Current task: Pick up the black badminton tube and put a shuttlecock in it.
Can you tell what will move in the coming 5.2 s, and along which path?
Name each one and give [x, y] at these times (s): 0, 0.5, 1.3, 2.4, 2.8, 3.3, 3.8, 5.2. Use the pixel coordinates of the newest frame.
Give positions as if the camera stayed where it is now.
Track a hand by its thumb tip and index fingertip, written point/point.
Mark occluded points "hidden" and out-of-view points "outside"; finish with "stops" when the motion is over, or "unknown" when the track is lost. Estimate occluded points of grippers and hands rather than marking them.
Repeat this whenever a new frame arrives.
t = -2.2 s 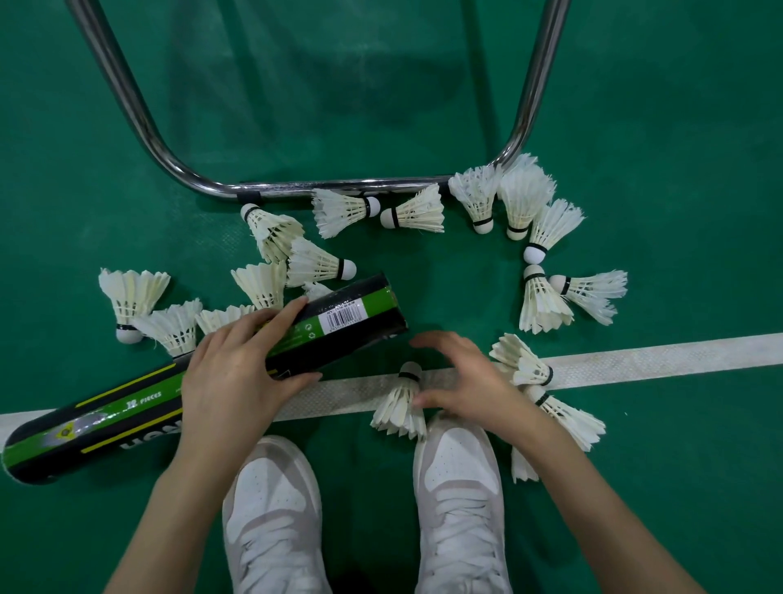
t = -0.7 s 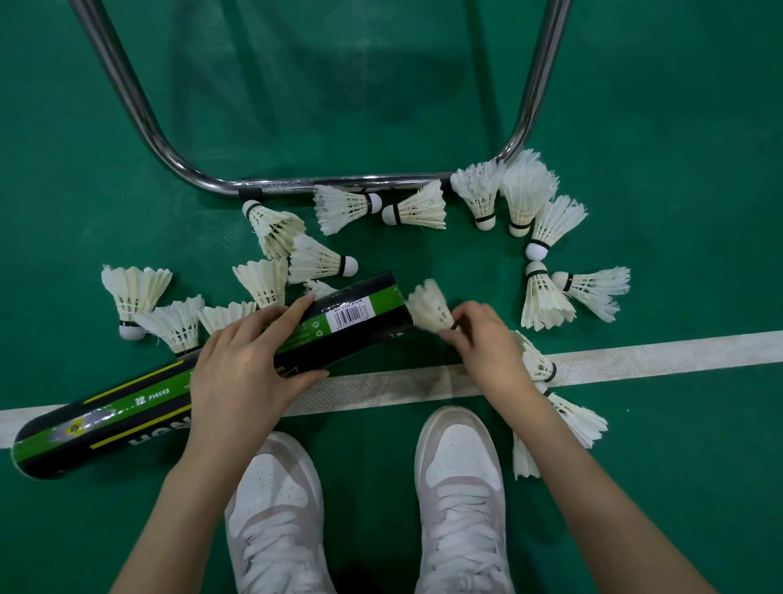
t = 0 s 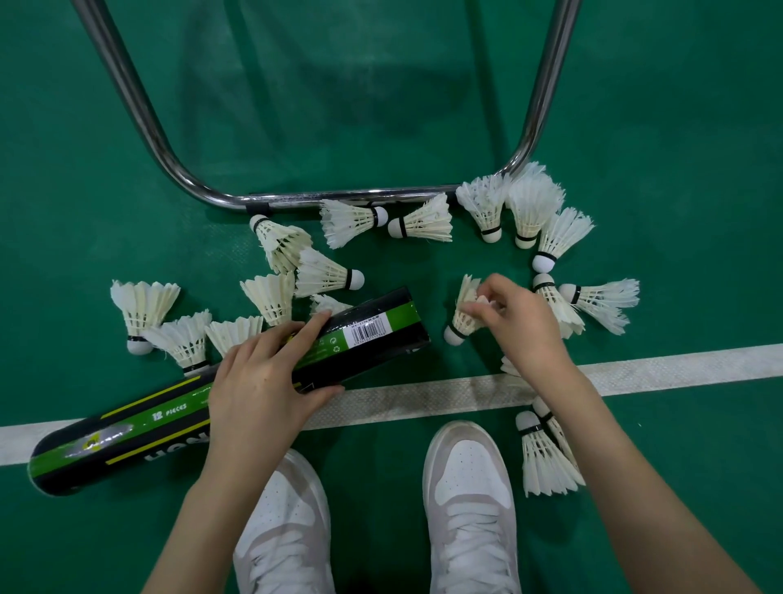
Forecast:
black and green badminton tube: [229, 392] [239, 386] [244, 383] [265, 385] [258, 383] [258, 384] [263, 383] [265, 388]
white feather shuttlecock: [466, 311] [426, 291] hidden hidden hidden hidden hidden hidden
white feather shuttlecock: [510, 366] [510, 366] [510, 366] [532, 352] [516, 328] [510, 311] [483, 306] hidden
left hand: [335, 392]/[319, 314] [341, 388]/[326, 308] [345, 391]/[332, 311] [368, 392]/[357, 312] [360, 390]/[346, 311] [361, 389]/[349, 310] [360, 391]/[352, 311] [367, 398]/[359, 316]
right hand: [459, 300]/[477, 299] [396, 327]/[416, 318] [390, 343]/[394, 324] [511, 366]/[517, 358] [500, 335]/[510, 339] [505, 299]/[509, 303] [427, 342]/[447, 317] [466, 349]/[495, 310]

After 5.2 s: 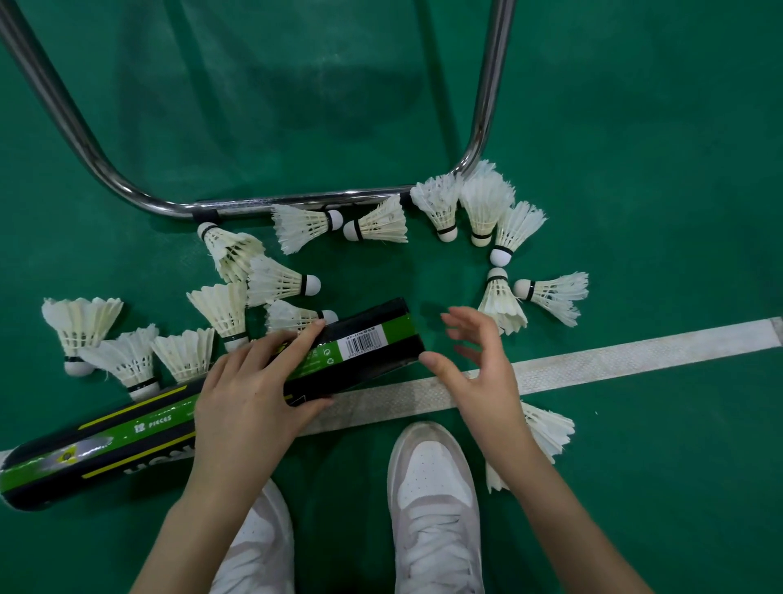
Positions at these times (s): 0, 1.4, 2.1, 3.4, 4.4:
black and green badminton tube: [212, 404] [217, 402] [217, 405] [118, 428] [164, 420]
white feather shuttlecock: [500, 303] [429, 328] hidden hidden hidden
white feather shuttlecock: [297, 317] [297, 317] [297, 317] [323, 312] [414, 317]
left hand: [323, 406]/[311, 323] [324, 407]/[316, 323] [325, 411]/[317, 327] [241, 422]/[223, 338] [283, 419]/[269, 335]
right hand: [419, 351]/[444, 310] [379, 362]/[413, 298] [383, 359]/[408, 292] [340, 328]/[342, 306] [428, 303]/[439, 311]

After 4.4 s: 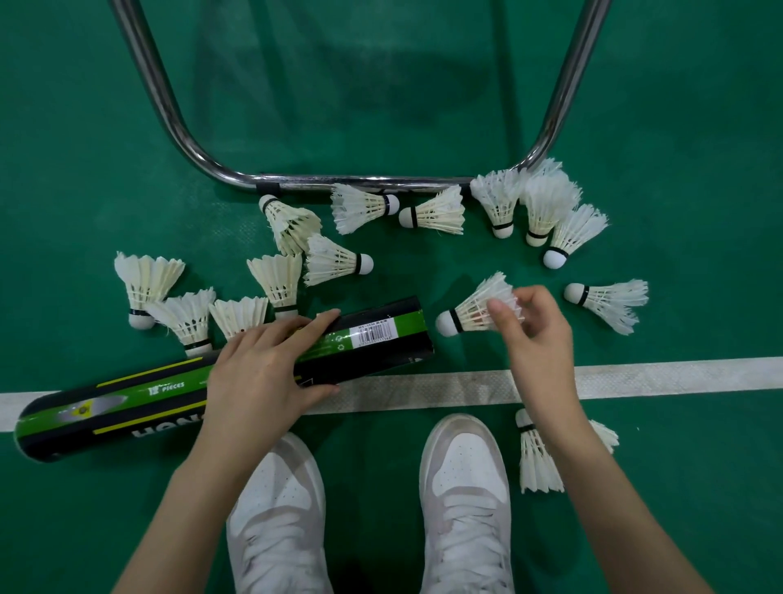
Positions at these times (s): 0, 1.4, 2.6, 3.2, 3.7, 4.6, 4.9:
black and green badminton tube: [224, 380] [244, 365] hidden hidden hidden hidden hidden
left hand: [331, 393]/[326, 311] [351, 381]/[345, 292] unknown
right hand: [489, 296]/[500, 305] [416, 332]/[431, 310] unknown

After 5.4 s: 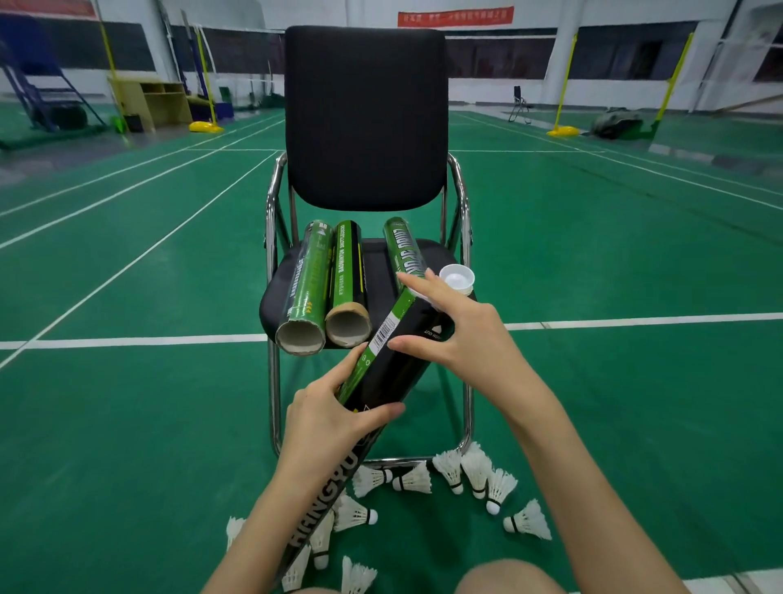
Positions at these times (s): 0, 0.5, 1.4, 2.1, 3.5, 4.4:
black and green badminton tube: [352, 423] [341, 423] [370, 436] [293, 308] [387, 248] [378, 276]
white plastic tube lid: [423, 295] [422, 294] [420, 292] [462, 226] [425, 289] [385, 323]
left hand: [402, 413]/[372, 340] [409, 416]/[379, 344] [417, 412]/[391, 357] [374, 325]/[362, 226] [418, 297]/[427, 250] [377, 325]/[394, 283]
right hand: [387, 345]/[395, 265] [389, 350]/[404, 278] [418, 328]/[425, 295] [428, 274]/[431, 205] [408, 311]/[426, 265] [396, 347]/[408, 284]

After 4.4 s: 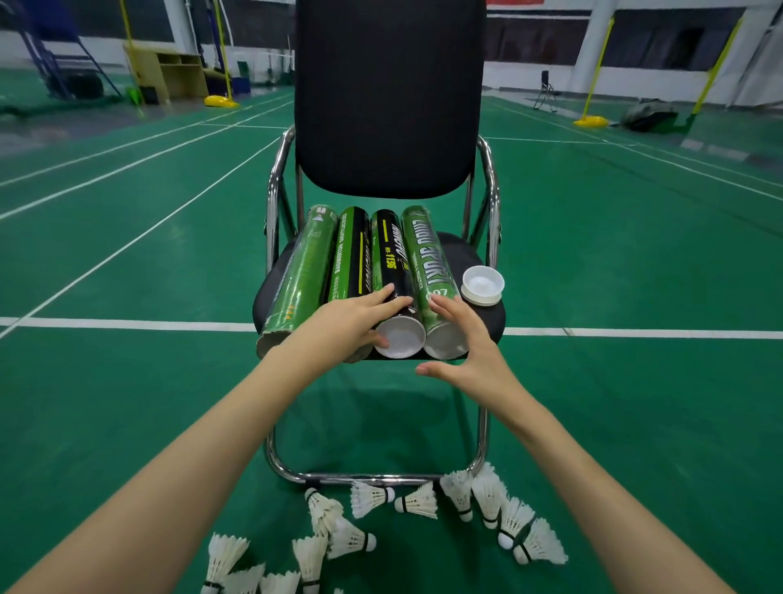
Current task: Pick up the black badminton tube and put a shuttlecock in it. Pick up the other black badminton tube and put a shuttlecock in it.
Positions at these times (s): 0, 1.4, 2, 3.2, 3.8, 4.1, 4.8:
black badminton tube with cardboard rim: [352, 269] [343, 276] [339, 282] [284, 341] [273, 516] [281, 536] [233, 592]
green badminton tube: [301, 278] [315, 281] [321, 280] [353, 251] [353, 251] [353, 251] hidden
left hand: [389, 339]/[412, 289] [322, 384]/[315, 322] [326, 378]/[315, 312] [449, 387]/[469, 280] [380, 524]/[380, 434] [351, 530]/[352, 461] [307, 571]/[309, 503]
right hand: [411, 369]/[430, 294] [355, 376]/[342, 307] [354, 328]/[342, 304] [494, 356]/[474, 320] [384, 502]/[394, 444] [382, 502]/[384, 454] [366, 536]/[367, 512]

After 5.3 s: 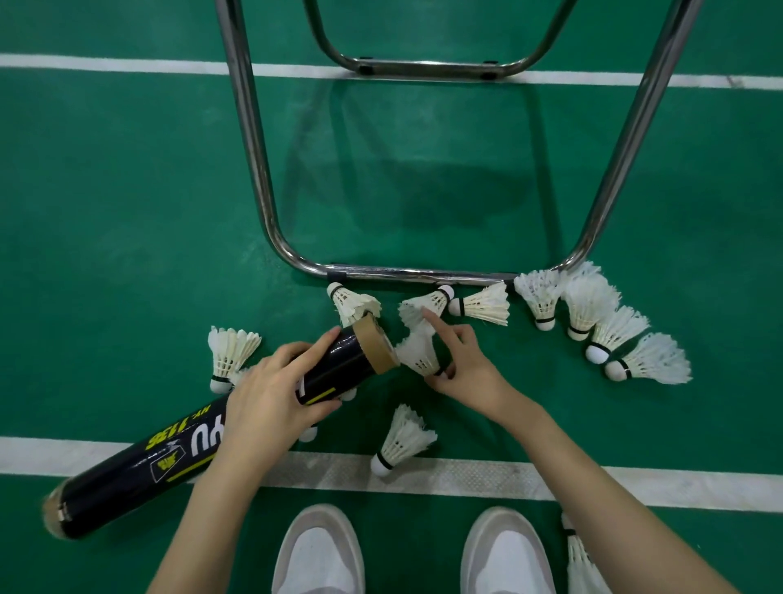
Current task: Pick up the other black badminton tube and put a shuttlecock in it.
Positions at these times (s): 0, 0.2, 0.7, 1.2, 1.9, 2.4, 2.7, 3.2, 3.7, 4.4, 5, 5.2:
black badminton tube with cardboard rim: [226, 426] [239, 440] [244, 454] [264, 446] [248, 449] [242, 451] [243, 458] [253, 455] [275, 451] [270, 447] [245, 455] [239, 459]
white feather shuttlecock: [421, 353] [439, 370] [454, 373] [435, 369] hidden hidden hidden hidden hidden hidden hidden hidden
white feather shuttlecock: [401, 441] [401, 441] [401, 441] [401, 441] [401, 441] [406, 445] [443, 405] [476, 382] [457, 382] hidden hidden hidden
white feather shuttlecock: [426, 306] [426, 306] [426, 306] [426, 306] [426, 306] [426, 306] [426, 306] [426, 306] [426, 306] [426, 306] [441, 327] [445, 329]
left hand: [337, 407]/[337, 327] [352, 434]/[356, 353] [358, 451]/[362, 367] [375, 442]/[381, 360] [359, 439]/[363, 358] [354, 438]/[354, 359] [358, 445]/[360, 365] [367, 449]/[375, 366] [387, 447]/[396, 365] [382, 445]/[391, 364] [356, 439]/[357, 362] [352, 439]/[353, 361]
right hand: [428, 376]/[421, 309] [436, 378]/[445, 341] [458, 372]/[462, 375] [427, 380]/[438, 368] [412, 405]/[423, 378] [407, 443]/[413, 426] [447, 400]/[455, 401] [483, 375]/[489, 377] [421, 409]/[442, 389] [425, 405]/[426, 389] [417, 347]/[437, 303] [428, 345]/[437, 316]

